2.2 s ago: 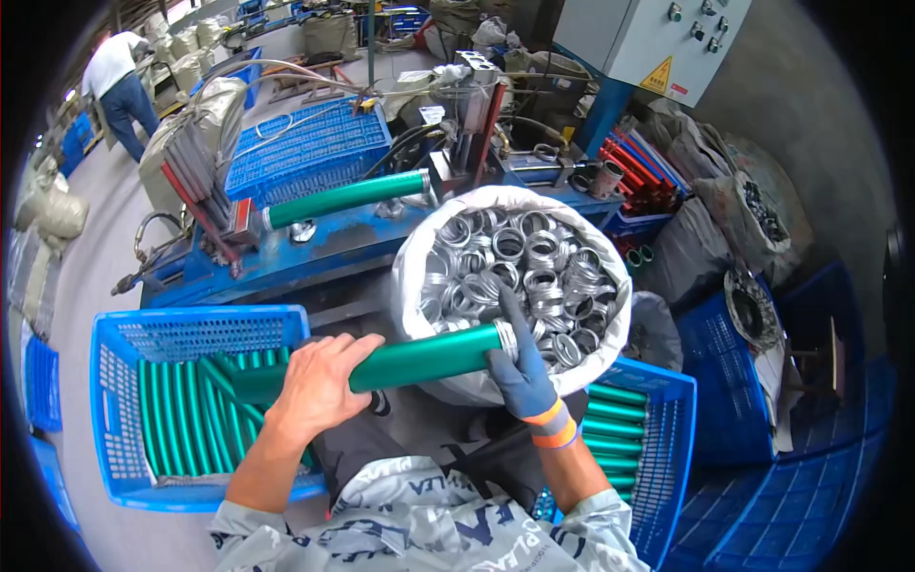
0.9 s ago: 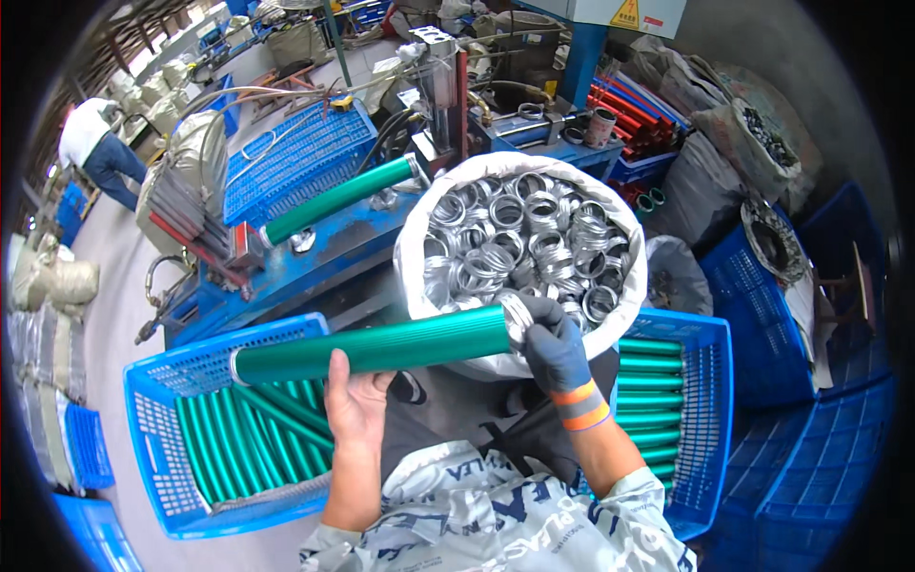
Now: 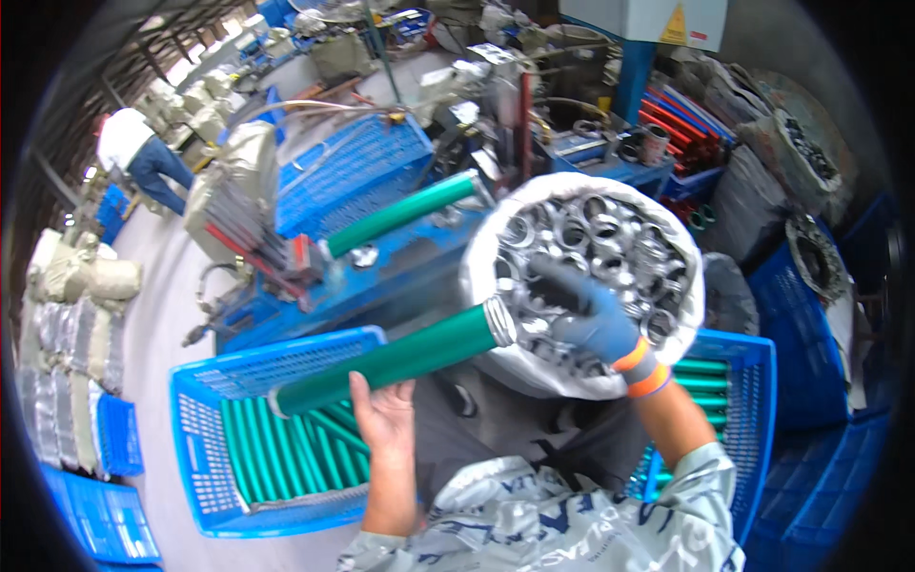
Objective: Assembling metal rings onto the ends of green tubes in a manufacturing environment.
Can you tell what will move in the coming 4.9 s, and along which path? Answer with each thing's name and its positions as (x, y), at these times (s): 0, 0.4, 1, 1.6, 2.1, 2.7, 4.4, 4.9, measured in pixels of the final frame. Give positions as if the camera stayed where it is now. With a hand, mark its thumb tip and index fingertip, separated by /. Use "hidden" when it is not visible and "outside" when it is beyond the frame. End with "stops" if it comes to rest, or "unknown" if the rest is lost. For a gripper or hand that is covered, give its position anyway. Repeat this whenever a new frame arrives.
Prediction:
green tube with metal end rings: (402, 213) (371, 222) (375, 84) (774, 268) (733, 246) (754, 530) hidden hidden
green tube: (389, 363) (324, 355) (317, 338) (403, 213) (390, 218) (395, 208) (401, 218) (401, 218)
green tube: (336, 429) (336, 429) (336, 429) (336, 429) (336, 429) (336, 429) (336, 429) (318, 421)
threaded metal ring: (274, 402) (245, 410) (226, 376) (324, 252) (311, 259) hidden (327, 255) (327, 255)
threaded metal ring: (499, 322) (380, 289) (377, 283) (477, 177) (463, 180) hidden (476, 188) (476, 188)
left hand: (352, 375)/(373, 349) (305, 385)/(325, 365) (306, 364)/(324, 346) (399, 207)/(405, 214) (384, 210)/(390, 223) (394, 210)/(403, 221) (375, 464)/(351, 463) (384, 443)/(369, 456)
right hand: (548, 323)/(539, 263) (412, 201)/(414, 178) (449, 176)/(447, 131) (701, 374)/(705, 307) (694, 358)/(693, 312) (725, 535)/(732, 543) (713, 350)/(717, 338) (559, 351)/(555, 332)

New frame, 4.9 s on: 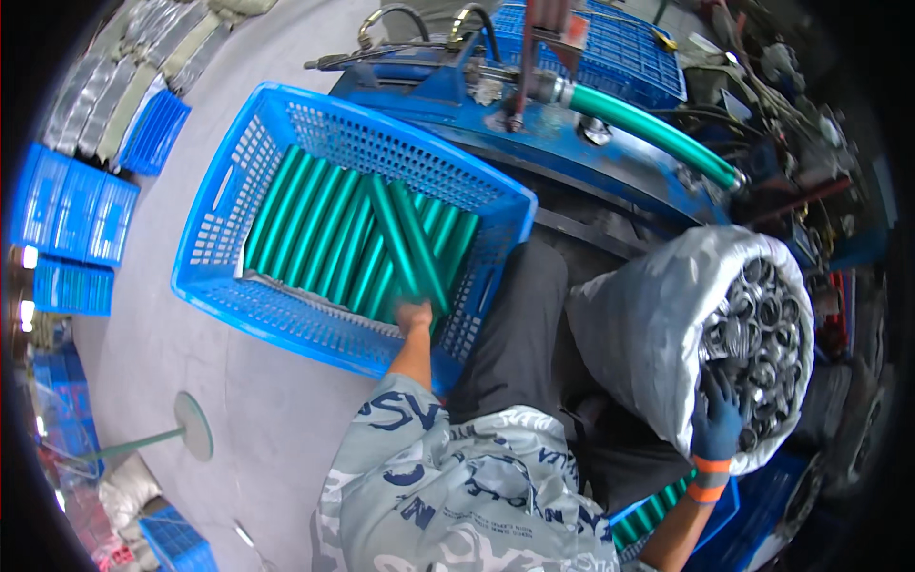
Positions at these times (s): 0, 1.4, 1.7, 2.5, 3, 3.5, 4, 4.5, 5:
green tube: (393, 243) (698, 287) (760, 446) (710, 414) (751, 358) (705, 372) (723, 368) (609, 250) (521, 236)
threaded metal ring: (566, 93) (566, 93) (566, 93) (566, 93) (566, 93) (566, 93) (566, 93) (583, 91) (562, 73)
threaded metal ring: hidden (780, 430) (784, 438) (766, 428) (646, 2) (511, 232) (493, 207) (420, 215) (349, 210)
threaded metal ring: hidden hidden hidden hidden hidden (723, 377) (716, 373) (698, 274) (641, 274)
left hand: (428, 300)/(401, 301) (577, 292)/(601, 237) (659, 396)/(712, 364) (634, 389)/(690, 354) (685, 392)/(677, 288) (636, 316)/(653, 304) (654, 318)/(660, 287) (521, 228)/(554, 222) (460, 231)/(487, 225)
right hand: (700, 397)/(709, 377) (792, 424)/(782, 362) (791, 429)/(782, 382) (740, 417)/(762, 368) (735, 354)/(736, 344) (745, 422)/(751, 408) (740, 421)/(761, 374) (752, 177)/(747, 160) (703, 151)/(704, 128)

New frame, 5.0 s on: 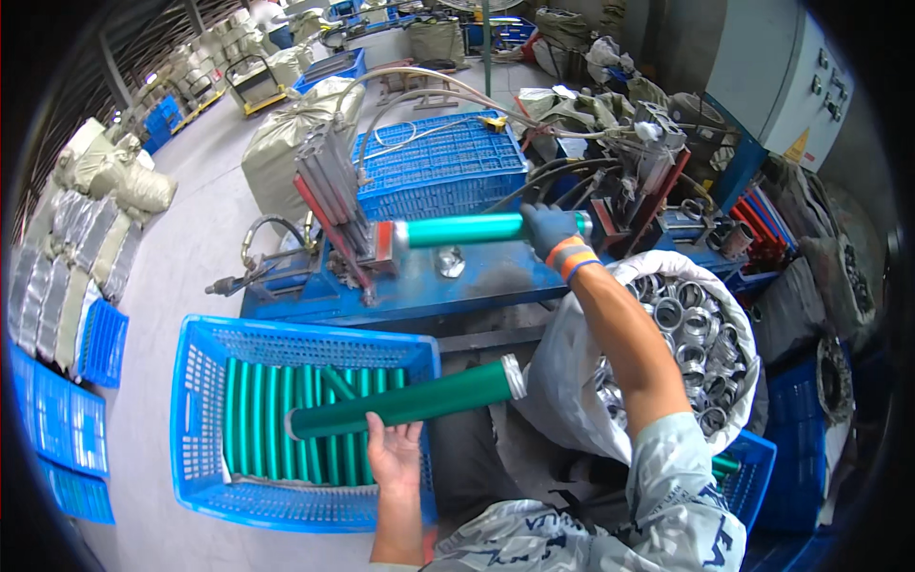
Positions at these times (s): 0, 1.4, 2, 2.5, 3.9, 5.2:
green tube: (489, 229) (806, 429) (712, 508) (696, 475) hidden hidden
green tube: (405, 403) (495, 239) stops
green tube: (347, 393) (347, 393) hidden hidden (366, 415) (535, 423)
threaded metal ring: (400, 233) (873, 342) (770, 490) (752, 482) hidden hidden
threaded metal ring: (585, 225) (708, 508) (658, 522) (660, 467) hidden hidden
threaded metal ring: (292, 425) (405, 253) stops
threaded metal ring: (513, 376) (582, 233) stops
left hand: (367, 415)/(387, 400) (488, 271)/(484, 277) (466, 361)/(457, 354) (466, 358)/(462, 353) (407, 447)/(395, 448) (532, 469)/(560, 427)
right hand: (533, 232)/(525, 212) (774, 476)/(771, 453) (686, 521)/(696, 509) (690, 469)/(684, 481) (631, 429)/(631, 400) (686, 431)/(687, 383)

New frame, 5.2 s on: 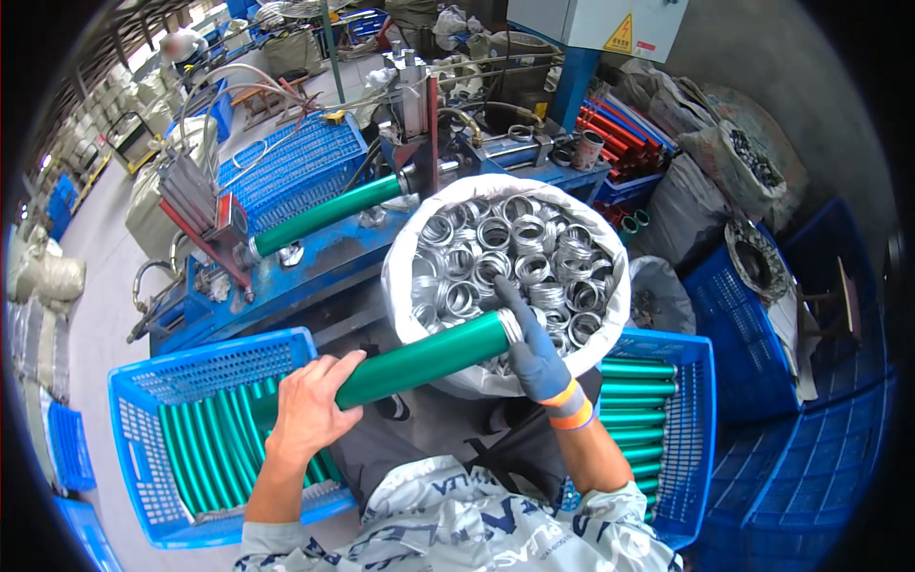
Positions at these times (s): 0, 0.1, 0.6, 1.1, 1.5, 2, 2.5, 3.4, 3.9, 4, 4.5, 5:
green tube: (393, 370) (391, 373) (384, 376) (383, 376) (383, 373) (387, 386) (386, 387) (392, 378) (338, 366) (346, 366) (341, 368) (338, 370)
threaded metal ring: (510, 327) (509, 330) (501, 328) (494, 333) (494, 322) (479, 348) (486, 343) (455, 335) (203, 374) (216, 386) (210, 391) (205, 394)
threaded metal ring: hidden hidden hidden hidden hidden hidden hidden hidden (503, 327) (493, 334) (474, 337) (471, 335)
left hand: (355, 404)/(361, 355) (355, 406)/(361, 357) (349, 408)/(355, 359) (349, 408)/(354, 360) (355, 407)/(357, 358) (353, 419)/(354, 375) (354, 421)/(356, 375) (370, 426)/(356, 380) (300, 379)/(306, 349) (315, 375)/(322, 350) stops
right hand: (506, 335)/(501, 286) (506, 341)/(499, 289) (509, 329)/(489, 293) (478, 357)/(489, 291) (476, 341)/(492, 289) (514, 344)/(485, 303) (467, 360)/(486, 294) (548, 333)/(531, 321) (518, 332)/(501, 323) (502, 346)/(495, 321) (478, 360)/(472, 313) (472, 356)/(470, 317)

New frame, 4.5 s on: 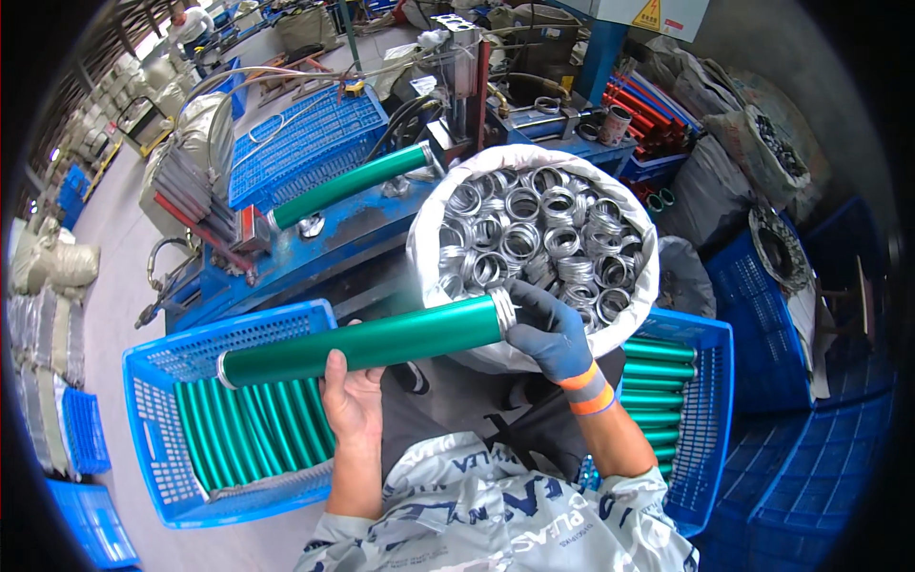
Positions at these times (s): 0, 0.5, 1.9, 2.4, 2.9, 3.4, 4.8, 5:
green tube: (350, 184) (350, 184) outside (769, 236) (745, 373) (645, 390) hidden hidden
green tube: (363, 343) (359, 344) (323, 191) (343, 185) (339, 196) (336, 179) (342, 187) (342, 187)
threaded metal ring: (272, 220) (272, 220) hidden hidden (798, 305) (697, 388) hidden hidden
threaded metal ring: (427, 154) (427, 154) (512, 151) (679, 346) (616, 378) (590, 390) hidden hidden
threaded metal ring: (224, 370) (219, 374) (214, 230) (261, 223) stops
threaded metal ring: (503, 312) (500, 309) (432, 144) (422, 148) hidden hidden (420, 154) (420, 154)
left hand: (336, 352)/(340, 329) (340, 352)/(339, 325) (308, 199)/(311, 196) (336, 180)/(342, 188) (346, 191)/(356, 196) (348, 201)/(348, 210) (427, 248)/(423, 242) (433, 235)/(422, 228)
right hand: (508, 336)/(501, 287) (501, 331)/(499, 291) (522, 75)/(522, 35) (759, 288)/(743, 240) (714, 404)/(714, 403) (636, 391)/(631, 403) (460, 259)/(465, 209) (432, 238)/(430, 195)

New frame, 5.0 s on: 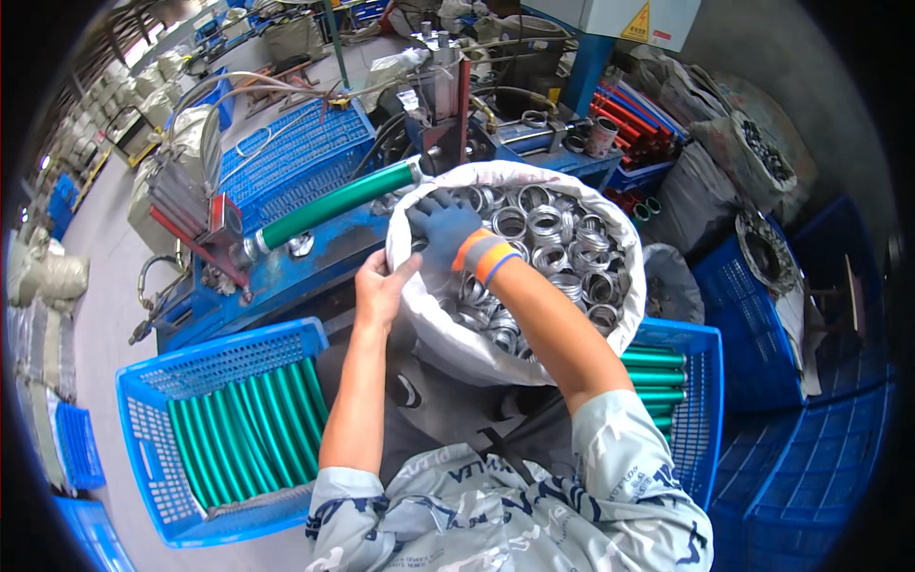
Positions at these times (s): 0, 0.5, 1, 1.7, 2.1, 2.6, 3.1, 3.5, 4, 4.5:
green tube: hidden hidden hidden hidden hidden hidden (306, 429) (314, 411) (303, 412) (266, 412)
left hand: (416, 257)/(405, 249) (406, 284)/(391, 279) (381, 280)/(403, 265) (406, 192)/(409, 202) (417, 184)/(426, 189) (385, 202)/(389, 201) (265, 391)/(263, 389) (334, 429)/(320, 436) (333, 423)/(325, 437) (305, 413)/(288, 413)
right hand: (415, 259)/(412, 216) (513, 328)/(489, 297) (423, 281)/(407, 258) (459, 231)/(454, 213) (448, 230)/(462, 211) (429, 257)/(439, 244) (468, 279)/(458, 251) (502, 302)/(490, 275) (504, 299)/(495, 277) (506, 309)/(509, 291)

